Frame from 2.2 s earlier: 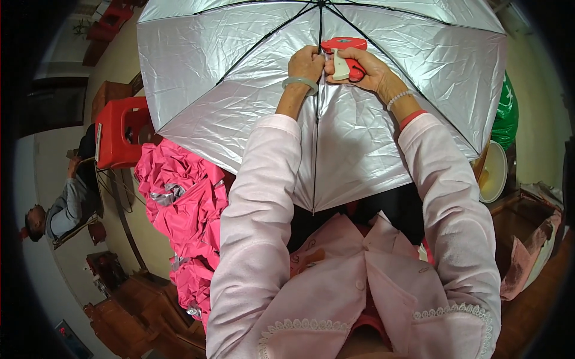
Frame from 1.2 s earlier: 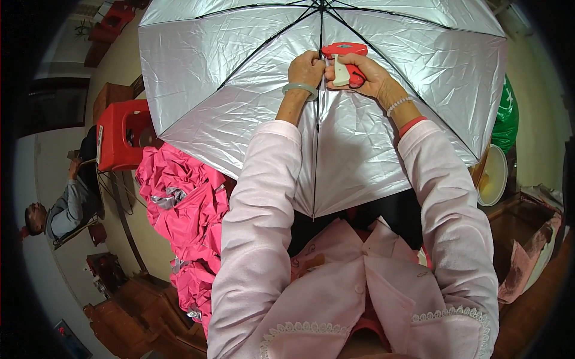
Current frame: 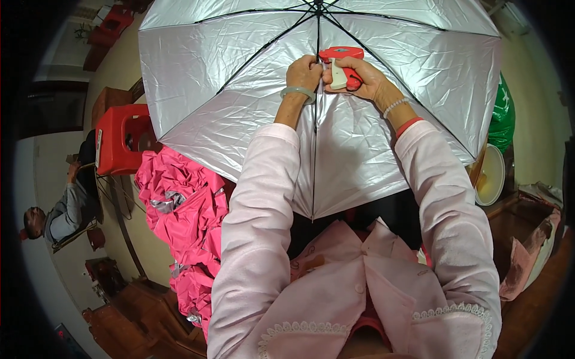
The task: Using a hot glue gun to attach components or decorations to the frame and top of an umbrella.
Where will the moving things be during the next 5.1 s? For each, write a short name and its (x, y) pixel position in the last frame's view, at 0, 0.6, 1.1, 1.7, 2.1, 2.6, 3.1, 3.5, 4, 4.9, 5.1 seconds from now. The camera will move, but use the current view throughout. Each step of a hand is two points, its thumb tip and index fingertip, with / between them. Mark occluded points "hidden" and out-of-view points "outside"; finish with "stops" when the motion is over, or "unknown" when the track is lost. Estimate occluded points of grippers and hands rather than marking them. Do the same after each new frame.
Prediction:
red gun tool with white trigger: (343, 66) (344, 66) (343, 66) (342, 66) (342, 66) (343, 66) (344, 65) (343, 66) (364, 55) (357, 60) (345, 67)
right hand: (338, 61)/(329, 65) (339, 62)/(330, 64) (338, 61)/(327, 65) (338, 60)/(327, 65) (338, 60)/(327, 65) (339, 61)/(330, 65) (335, 65)/(334, 68) (338, 64)/(331, 67) (357, 55)/(352, 58) (349, 63)/(344, 62) (337, 65)/(332, 65)

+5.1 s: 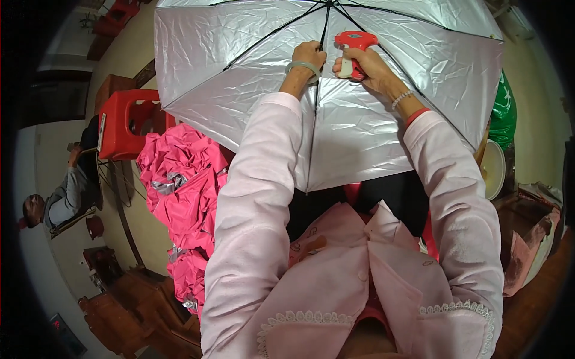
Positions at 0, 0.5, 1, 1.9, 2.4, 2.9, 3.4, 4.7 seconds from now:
right hand: (346, 50)/(341, 50) (334, 51)/(332, 51) (338, 50)/(333, 51) (342, 47)/(334, 49) (343, 47)/(335, 50) (344, 48)/(335, 50) (344, 48)/(335, 49) (350, 46)/(339, 48)

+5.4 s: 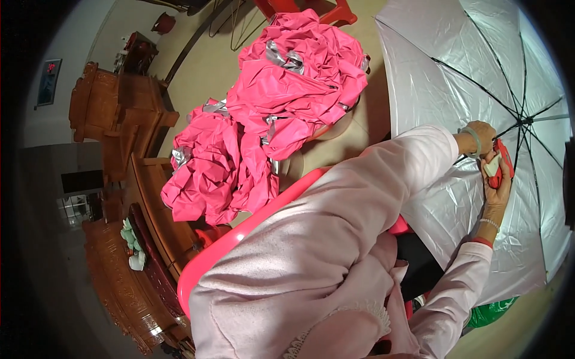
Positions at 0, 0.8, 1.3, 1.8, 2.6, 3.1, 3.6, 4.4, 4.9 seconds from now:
left hand: (488, 144)/(488, 143) (485, 157)/(487, 142) (486, 140)/(488, 135) stops

